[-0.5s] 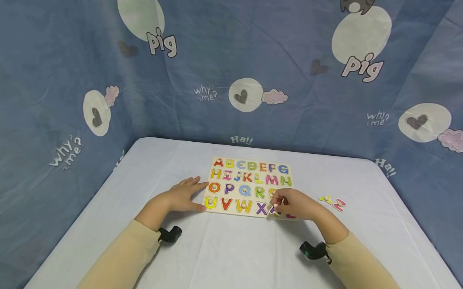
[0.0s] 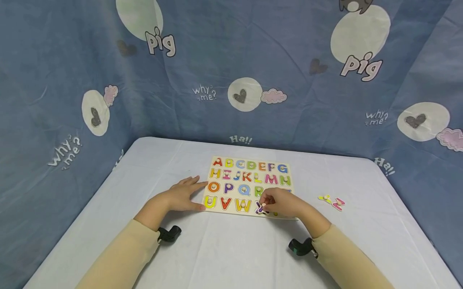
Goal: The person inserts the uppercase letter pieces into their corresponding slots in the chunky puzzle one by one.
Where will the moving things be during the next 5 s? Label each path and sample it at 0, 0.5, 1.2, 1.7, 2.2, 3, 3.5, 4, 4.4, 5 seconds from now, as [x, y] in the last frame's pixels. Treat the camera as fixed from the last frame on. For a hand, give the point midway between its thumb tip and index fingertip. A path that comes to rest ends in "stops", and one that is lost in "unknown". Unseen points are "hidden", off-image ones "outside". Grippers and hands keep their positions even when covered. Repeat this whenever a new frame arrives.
yellow letter Y piece: [325, 198] [325, 198] [325, 198] [325, 198] [325, 198] [322, 198] [308, 197] [282, 209] [276, 209] [275, 210]
right hand: [255, 206] [253, 207] [272, 197] [303, 192] [314, 195] [315, 198] [300, 198] [276, 209] [269, 209] [268, 209]

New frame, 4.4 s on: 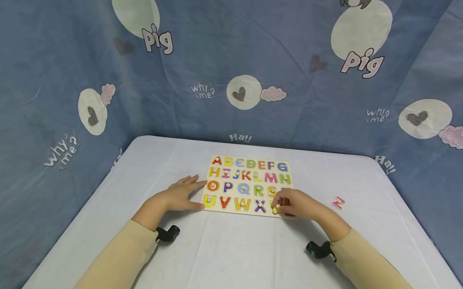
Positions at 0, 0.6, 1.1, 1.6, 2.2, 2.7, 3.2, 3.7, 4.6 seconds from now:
right hand: [269, 208] [267, 208] [267, 207] [267, 208] [287, 201] [314, 198] [329, 201] [327, 202] [320, 201]

